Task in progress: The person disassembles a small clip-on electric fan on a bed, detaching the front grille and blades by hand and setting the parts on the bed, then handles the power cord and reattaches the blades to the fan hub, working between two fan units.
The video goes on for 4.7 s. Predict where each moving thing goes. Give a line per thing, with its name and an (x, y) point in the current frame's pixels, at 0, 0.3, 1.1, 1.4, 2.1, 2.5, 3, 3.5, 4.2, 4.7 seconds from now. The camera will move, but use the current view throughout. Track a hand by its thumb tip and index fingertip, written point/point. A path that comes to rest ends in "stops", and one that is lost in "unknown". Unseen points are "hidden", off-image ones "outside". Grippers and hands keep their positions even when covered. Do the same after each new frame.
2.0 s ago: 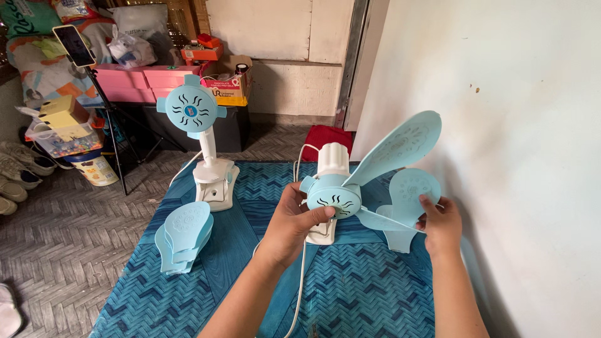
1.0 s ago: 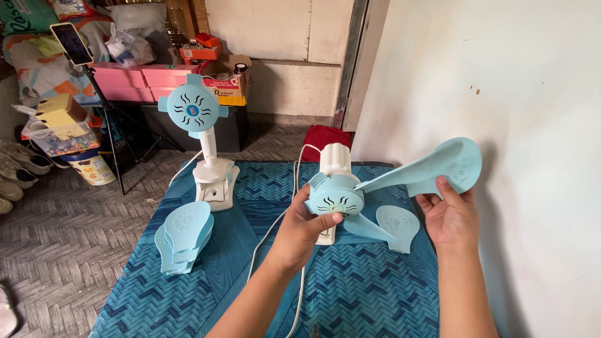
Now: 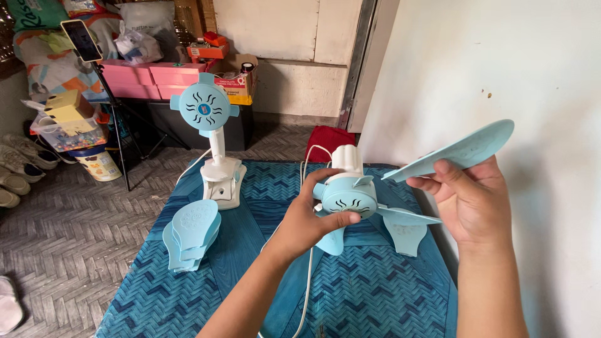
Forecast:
light blue fan blade: (455, 152) (425, 143) (412, 138) (408, 138) (406, 147) (407, 151) (413, 155) (411, 156) (424, 173) (421, 211)
light blue fan blade: (406, 233) (406, 233) (406, 233) (406, 233) (406, 233) (406, 233) (406, 233) (406, 233) (414, 223) (427, 200)
left hand: (358, 221)/(338, 171) (362, 215)/(347, 174) (361, 211)/(347, 178) (364, 212)/(348, 177) (363, 216)/(348, 181) (362, 215)/(347, 180) (360, 231)/(336, 177) (335, 213)/(306, 198) (348, 218)/(329, 176) (345, 215)/(348, 175)
right hand: (443, 161)/(450, 145) (417, 152)/(423, 134) (403, 149)/(407, 130) (398, 154)/(396, 138) (391, 168)/(391, 162) (389, 171)/(388, 167) (409, 180)/(396, 163) (400, 216)/(423, 209) (415, 216)/(432, 206) (428, 198)/(439, 198)

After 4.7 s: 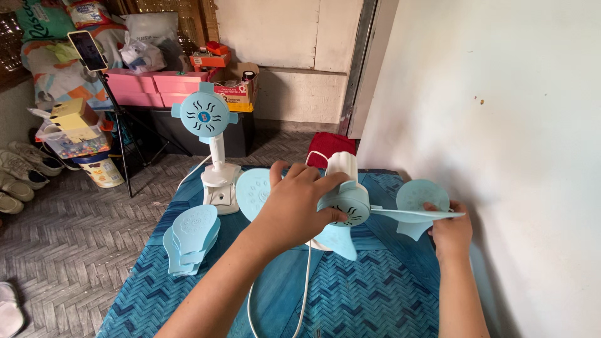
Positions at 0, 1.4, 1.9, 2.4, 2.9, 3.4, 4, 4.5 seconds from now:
light blue fan blade: (418, 215) (404, 222) (406, 223) (405, 224) (402, 225) (400, 227) (399, 225) (399, 221)
light blue fan blade: (421, 204) (392, 141) (386, 143) (375, 145) (375, 145) (380, 151) (387, 160) (384, 154)
left hand: (343, 220)/(345, 180) (340, 232)/(317, 206) (357, 222)/(339, 182) (359, 218)/(346, 187) (359, 217)/(347, 189) (359, 218)/(345, 189) (336, 232)/(326, 193) (340, 218)/(335, 205)
right hand: (427, 204)/(438, 203) (416, 140)/(421, 122) (409, 139)/(415, 124) (379, 171)/(378, 162) (375, 175)/(375, 167) (375, 179)/(375, 176) (416, 179)/(420, 173) (384, 206)/(387, 193)

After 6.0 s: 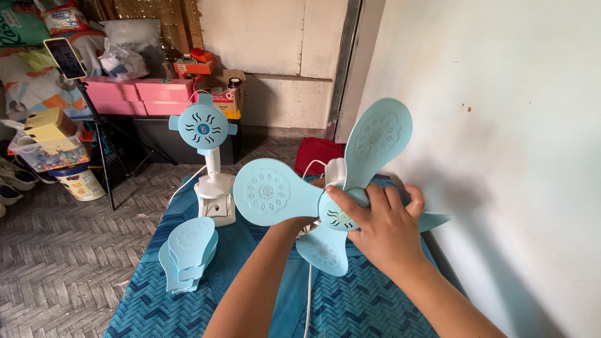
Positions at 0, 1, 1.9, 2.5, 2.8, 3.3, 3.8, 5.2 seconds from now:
clip fan with pale green hub sticker: (342, 206) (343, 194) (343, 196) (353, 192) (397, 154) (413, 137) stops
light blue fan blade: (429, 221) (444, 198) (415, 208) (425, 209) (471, 177) (485, 164) (475, 166) (472, 157)
light blue fan blade: (377, 141) (362, 118) (365, 118) (378, 113) (427, 80) (441, 73) (441, 75) (443, 81)
left hand: (337, 197)/(335, 194) (329, 201)/(324, 217) (324, 208)/(323, 213) (319, 201)/(320, 194) (305, 204)/(305, 192) (296, 209)/(298, 200) (296, 211)/(298, 204) (287, 218)/(287, 210)
right hand: (351, 221)/(330, 187) (361, 218)/(344, 162) (376, 214)/(374, 200) (331, 209)/(329, 203) (374, 172)/(370, 170) (404, 154)/(397, 159) (394, 152)/(389, 157) (383, 198)/(401, 173)

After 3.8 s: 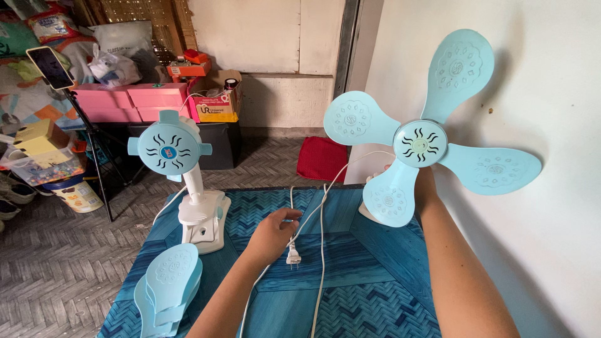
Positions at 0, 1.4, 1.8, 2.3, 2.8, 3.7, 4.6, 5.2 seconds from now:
clip fan with blue hub sticker: (170, 149) (170, 149) (170, 149) (170, 149) (170, 149) (170, 149) (229, 150) (249, 165)
white power cord with plug: (322, 261) (322, 261) (322, 261) (280, 261) (339, 230) (348, 216) stops
left hand: (297, 222)/(299, 214) (287, 230)/(287, 220) (277, 229)/(277, 219) (253, 235)/(254, 224) (213, 240)/(214, 230) (211, 212)/(210, 203) (216, 203)/(220, 193) (216, 200)/(221, 189)
right hand: (401, 154)/(396, 159) (391, 203)/(410, 176) (329, 223)/(344, 207) (288, 259)/(288, 243) (345, 230)/(340, 227) (273, 194)/(277, 182) (240, 163)/(248, 157) (255, 179)/(267, 176)

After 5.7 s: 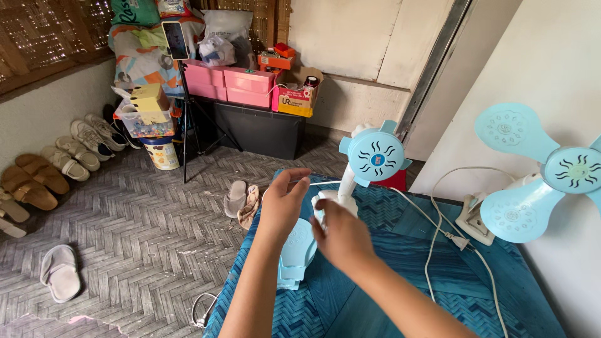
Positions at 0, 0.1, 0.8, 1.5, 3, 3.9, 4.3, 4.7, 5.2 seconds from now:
clip fan with blue hub sticker: (376, 157) (376, 157) (376, 157) (376, 157) (369, 164) (364, 163) (369, 167) (359, 163) (368, 164)
light blue fan blade: (299, 243) (299, 243) (292, 243) (347, 185) (405, 73) (413, 79) (421, 85) (397, 81) (400, 80)
left hand: (306, 180)/(307, 173) (304, 179)/(307, 171) (309, 179)/(311, 172) (289, 171)/(291, 162) (361, 168)/(356, 152) (359, 164)/(358, 157) (367, 168)/(362, 158) (354, 167)/(352, 156) (362, 166)/(359, 156)
right hand: (313, 221)/(320, 208) (292, 237)/(301, 216) (292, 238)/(303, 210) (357, 181)/(364, 174) (401, 104)/(395, 90) (397, 114)/(395, 112) (405, 120)/(401, 117) (410, 76)/(401, 86) (462, 47)/(410, 74)

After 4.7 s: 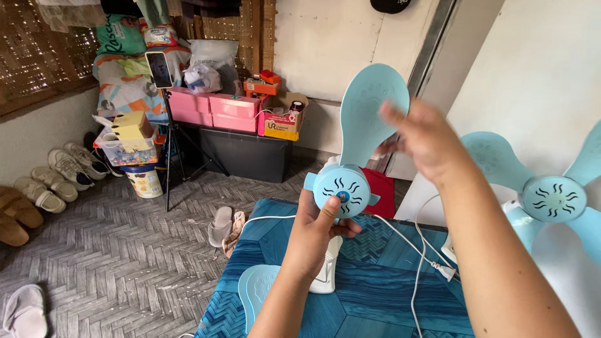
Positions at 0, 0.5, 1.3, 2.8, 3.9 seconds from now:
clip fan with blue hub sticker: (341, 192) (350, 191) (355, 190) (362, 189) (349, 191)
light blue fan blade: (373, 111) (377, 109) (383, 110) (414, 116) (402, 118)
light blue fan blade: (262, 288) (262, 288) (262, 288) (295, 288) (393, 239)
light blue fan blade: (254, 298) (254, 298) (254, 298) (295, 307) (364, 287)
light blue fan blade: (245, 299) (245, 299) (245, 299) (290, 325) (373, 285)
left hand: (337, 195)/(335, 182) (345, 194)/(342, 183) (349, 194)/(342, 182) (304, 181)/(315, 178) (340, 200)/(322, 161)
right hand: (387, 105)/(380, 113) (435, 77)/(388, 102) (438, 81)/(393, 102) (298, 293)/(308, 253) (404, 228)/(394, 222)

